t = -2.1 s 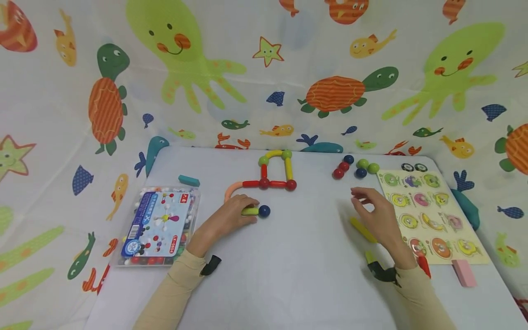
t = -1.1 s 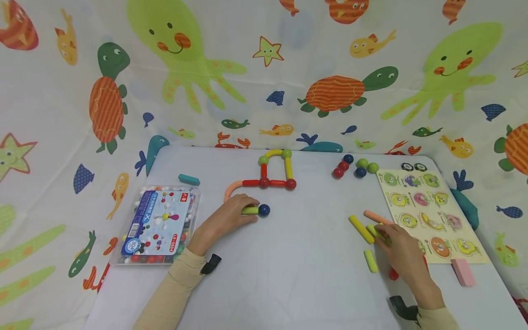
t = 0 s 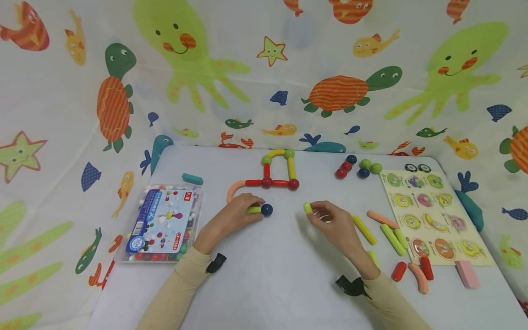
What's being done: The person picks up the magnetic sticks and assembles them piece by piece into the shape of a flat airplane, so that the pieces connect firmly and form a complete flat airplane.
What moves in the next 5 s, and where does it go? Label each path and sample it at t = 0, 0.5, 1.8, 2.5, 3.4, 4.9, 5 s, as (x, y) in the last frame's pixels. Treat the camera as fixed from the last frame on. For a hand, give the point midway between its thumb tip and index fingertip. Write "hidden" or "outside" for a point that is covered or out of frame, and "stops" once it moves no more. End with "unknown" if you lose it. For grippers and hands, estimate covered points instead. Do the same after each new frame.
short light-green magnetic stick: (309, 211) (274, 220) (266, 226) stops
red magnetic ball: (341, 173) (341, 173) (341, 173) (341, 173) (335, 181) (272, 242) (270, 241)
left hand: (259, 212) (260, 212) (260, 212) (259, 213) (259, 221) (264, 226) (264, 227)
right hand: (305, 212) (270, 222) (273, 215) (338, 168) (330, 179) (266, 243) (265, 244)

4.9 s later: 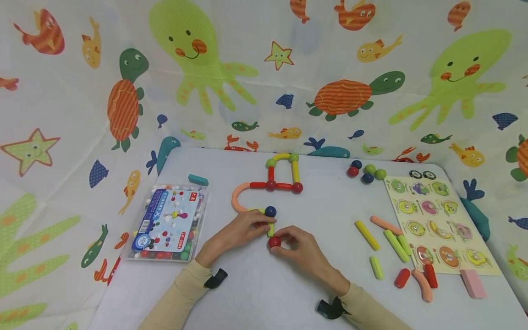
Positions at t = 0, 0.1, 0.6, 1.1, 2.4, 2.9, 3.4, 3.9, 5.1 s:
curved peach magnetic stick: (423, 284) (423, 284) (423, 284) (423, 284) (423, 284) (423, 284) (423, 284) (423, 284) (419, 261)
right hand: (269, 245) (268, 245) (268, 244) (268, 245) (269, 245) (309, 230) (384, 231) (421, 268) (409, 258)

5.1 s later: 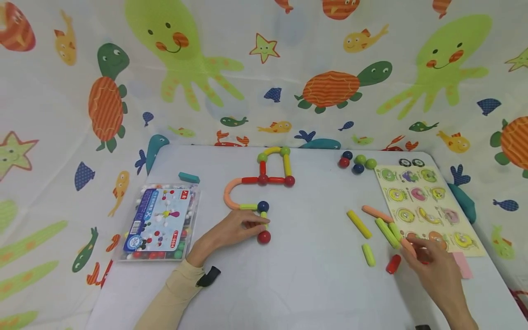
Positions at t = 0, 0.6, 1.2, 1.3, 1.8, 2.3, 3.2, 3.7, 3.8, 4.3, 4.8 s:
curved peach magnetic stick: (408, 248) (310, 218) (288, 237) (287, 239) (279, 243) stops
left hand: (261, 229) (261, 231) (262, 232) (262, 233) (262, 234) (262, 235) (273, 237) (283, 244) (283, 245) stops
right hand: (399, 245) (301, 219) (279, 240) (278, 243) (272, 245) (271, 245) (330, 185) (359, 164) (359, 164) (355, 167) (352, 168)

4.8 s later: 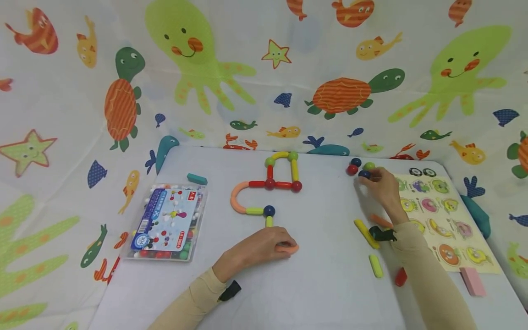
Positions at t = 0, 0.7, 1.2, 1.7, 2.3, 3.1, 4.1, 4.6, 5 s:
dark blue magnetic ball: (364, 175) (313, 221) (304, 240) (303, 240) (301, 239) (302, 243) stops
long yellow magnetic stick: (366, 234) (366, 234) (366, 234) (366, 234) (366, 234) (367, 232) (328, 210) (305, 214) (302, 219)
left hand: (288, 254) (288, 254) (288, 254) (289, 253) (288, 253) (287, 245) (288, 242) (290, 250) (289, 252)
right hand: (361, 174) (311, 224) (299, 244) (298, 244) (301, 240) (356, 225) (322, 200) (301, 205) (299, 210)

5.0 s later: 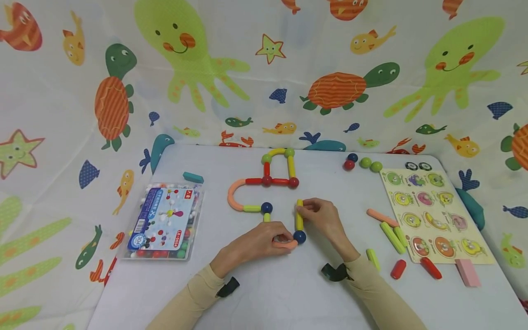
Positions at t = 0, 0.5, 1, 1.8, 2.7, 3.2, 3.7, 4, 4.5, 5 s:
red magnetic ball: (348, 165) (348, 165) (348, 165) (349, 164) (339, 170) (312, 185) (302, 196) (300, 198) (297, 199) (297, 203)
left hand: (287, 249) (287, 250) (287, 249) (288, 247) (290, 229) (294, 227) stops
right hand: (296, 207) (293, 214) (292, 215) (348, 162) (335, 169) (308, 185) (297, 197) (294, 198) (293, 200) (292, 204)

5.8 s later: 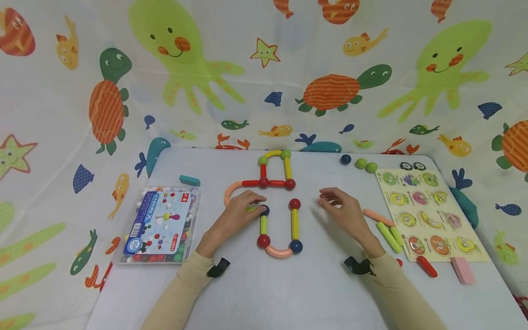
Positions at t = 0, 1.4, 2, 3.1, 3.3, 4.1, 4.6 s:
short light-green magnetic stick: (397, 237) hidden (397, 235) (332, 192) (304, 190) (279, 204) (278, 210)
right hand: (316, 198) (384, 239) (394, 238) (328, 195) (300, 194) (275, 208) (274, 213)

